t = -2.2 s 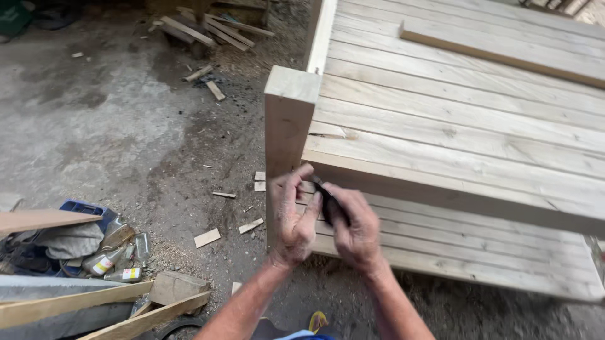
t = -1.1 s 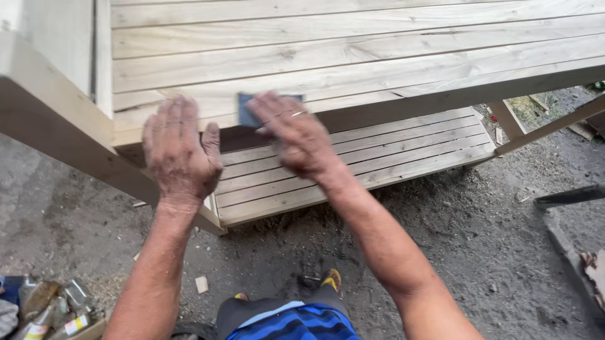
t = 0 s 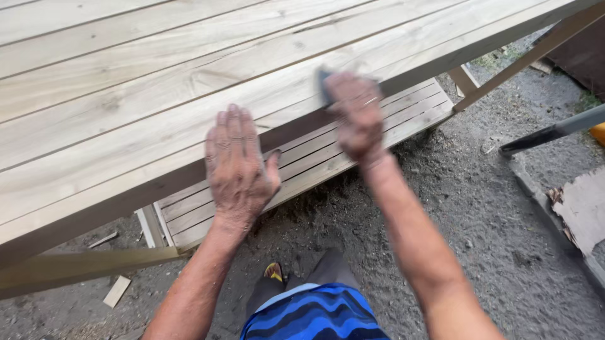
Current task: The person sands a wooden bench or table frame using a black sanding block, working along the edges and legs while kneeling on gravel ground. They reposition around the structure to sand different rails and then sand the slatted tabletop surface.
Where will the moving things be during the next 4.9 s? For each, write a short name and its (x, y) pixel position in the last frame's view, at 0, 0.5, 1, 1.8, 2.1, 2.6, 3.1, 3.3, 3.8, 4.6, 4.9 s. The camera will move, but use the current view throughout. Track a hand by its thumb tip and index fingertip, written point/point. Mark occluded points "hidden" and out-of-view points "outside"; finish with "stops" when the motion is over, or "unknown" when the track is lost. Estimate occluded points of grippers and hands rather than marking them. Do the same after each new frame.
black sandpaper piece: (333, 87) (465, 26) (420, 59) (548, 5) (500, 39) outside outside outside outside outside outside
left hand: (276, 152)/(241, 109) (354, 120)/(334, 76) (402, 101)/(398, 53) (467, 81)/(466, 38) (478, 66)/(484, 31) (521, 46)/(525, 4) (565, 40)/outside (577, 24)/outside outside outside outside
right hand: (339, 98)/(321, 90) (473, 35)/(463, 20) (423, 73)/(421, 52) (546, 16)/outside (503, 48)/(504, 30) outside outside outside outside outside outside

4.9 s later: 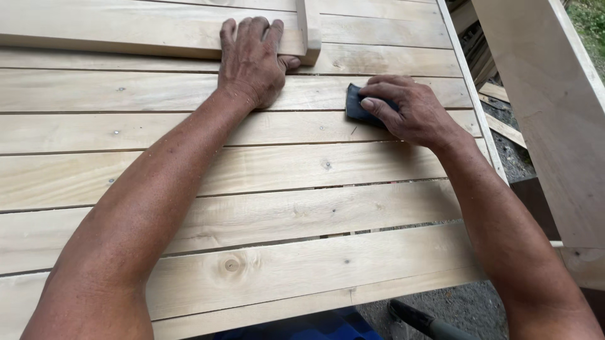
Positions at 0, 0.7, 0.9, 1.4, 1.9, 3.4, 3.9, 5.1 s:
black sandpaper piece: (364, 104) (326, 93) (313, 96) (328, 100) (322, 95) (302, 111) (320, 98) (353, 95)
loose wooden rail with crosspiece: (161, 28) (162, 21) (173, 21) stops
left hand: (297, 60)/(276, 28) (245, 60)/(222, 16) (242, 63)/(221, 18) (247, 64)/(219, 18) (250, 62)/(220, 12) (255, 65)/(225, 22) (258, 63)/(233, 19) (259, 61)/(233, 14)
right hand: (361, 105)/(359, 90) (305, 64)/(329, 73) (293, 74)/(316, 78) (313, 73)/(334, 86) (312, 66)/(331, 80) (295, 82)/(317, 96) (312, 68)/(335, 83) (362, 67)/(374, 84)

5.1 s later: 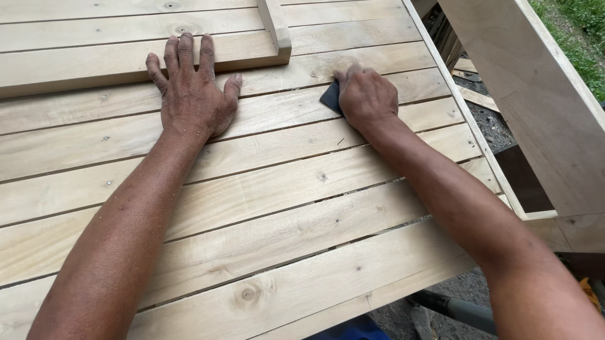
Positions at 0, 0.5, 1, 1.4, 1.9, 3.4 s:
black sandpaper piece: (335, 96) (336, 75) (331, 90) (339, 89) (331, 78) (348, 68)
left hand: (237, 79)/(203, 38) (236, 79)/(203, 37) (265, 83)/(226, 40) (309, 100)/(283, 63) (305, 98)/(279, 63) (309, 108)/(285, 72)
right hand: (338, 68)/(353, 83) (344, 58)/(356, 72) (334, 60)/(347, 76) (341, 58)/(353, 73) (339, 52)/(350, 66) (353, 39)/(364, 57)

